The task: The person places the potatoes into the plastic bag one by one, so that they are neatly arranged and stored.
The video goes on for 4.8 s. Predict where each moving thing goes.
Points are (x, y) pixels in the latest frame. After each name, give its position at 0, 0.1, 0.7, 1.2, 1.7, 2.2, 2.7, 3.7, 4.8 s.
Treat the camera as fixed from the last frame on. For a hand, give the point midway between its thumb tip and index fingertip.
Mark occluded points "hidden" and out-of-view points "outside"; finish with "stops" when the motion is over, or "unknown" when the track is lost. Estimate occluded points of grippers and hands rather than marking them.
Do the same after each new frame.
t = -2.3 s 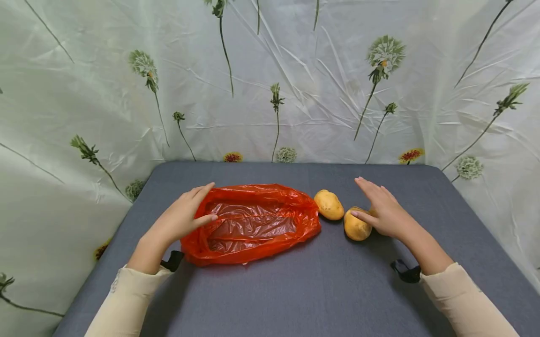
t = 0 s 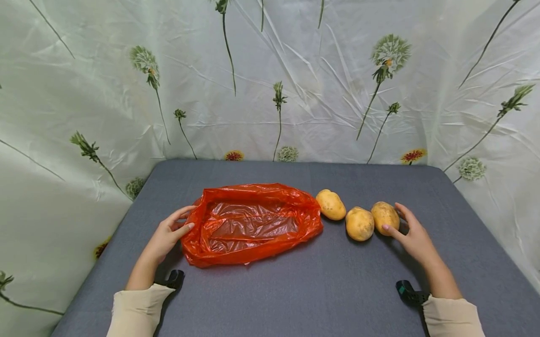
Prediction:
yellow potato: (385, 218) (385, 218) (385, 218) (388, 213) (383, 205) (359, 196) (329, 197) (281, 204) (236, 218)
right hand: (390, 215) (390, 216) (390, 217) (393, 213) (387, 205) (363, 199) (333, 196) (282, 205) (233, 219)

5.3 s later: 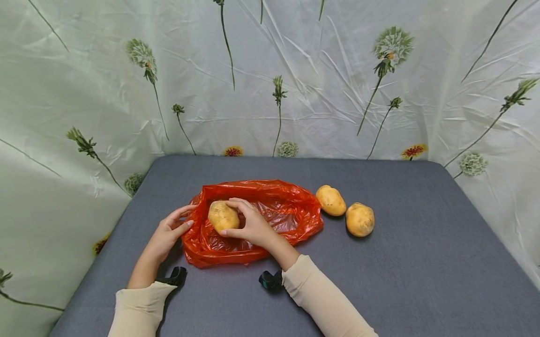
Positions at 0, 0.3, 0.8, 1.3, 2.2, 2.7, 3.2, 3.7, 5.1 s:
right hand: (220, 219) (215, 220) (211, 225) (213, 222) (237, 212) (267, 206) (291, 206) (320, 204) (364, 209)

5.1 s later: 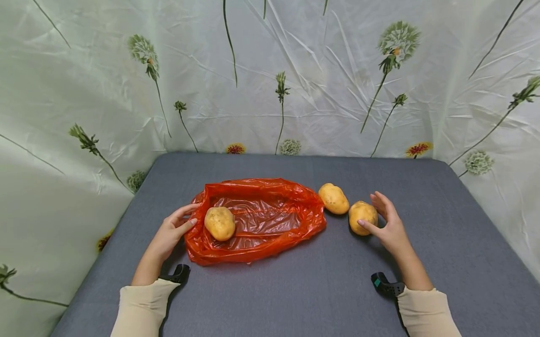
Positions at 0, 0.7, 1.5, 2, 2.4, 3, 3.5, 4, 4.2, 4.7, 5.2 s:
yellow potato: (363, 218) (363, 218) (363, 217) (360, 214) (355, 214) (336, 213) (311, 210) (293, 211) (286, 212) (271, 214) (258, 216)
right hand: (367, 208) (364, 214) (364, 215) (361, 213) (356, 212) (337, 211) (311, 208) (292, 209) (284, 210) (268, 212) (254, 213)

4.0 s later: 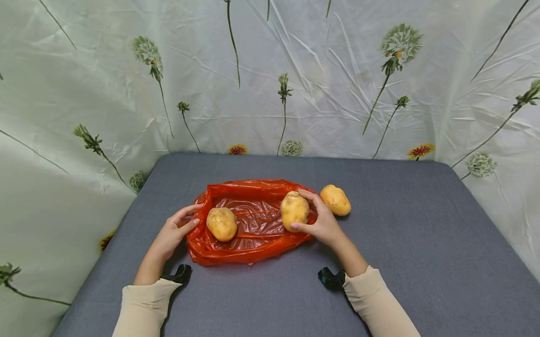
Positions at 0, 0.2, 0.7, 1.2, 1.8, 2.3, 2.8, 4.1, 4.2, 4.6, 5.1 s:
yellow potato: (295, 212) (288, 213) (273, 214) (260, 217) (250, 224) stops
right hand: (293, 209) (286, 211) (270, 212) (256, 213) (246, 220) (245, 219) (248, 215) (290, 197) (294, 196) (314, 194) (332, 191)

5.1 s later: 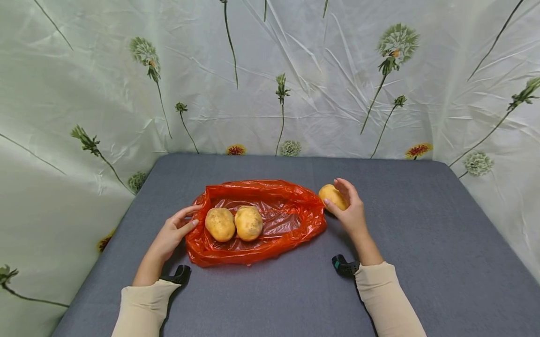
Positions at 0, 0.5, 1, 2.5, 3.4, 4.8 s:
yellow potato: (333, 199) (333, 199) (334, 200) (335, 196) (330, 193) (296, 203)
right hand: (330, 191) (338, 191) (337, 194) (338, 193) (333, 191) (296, 201)

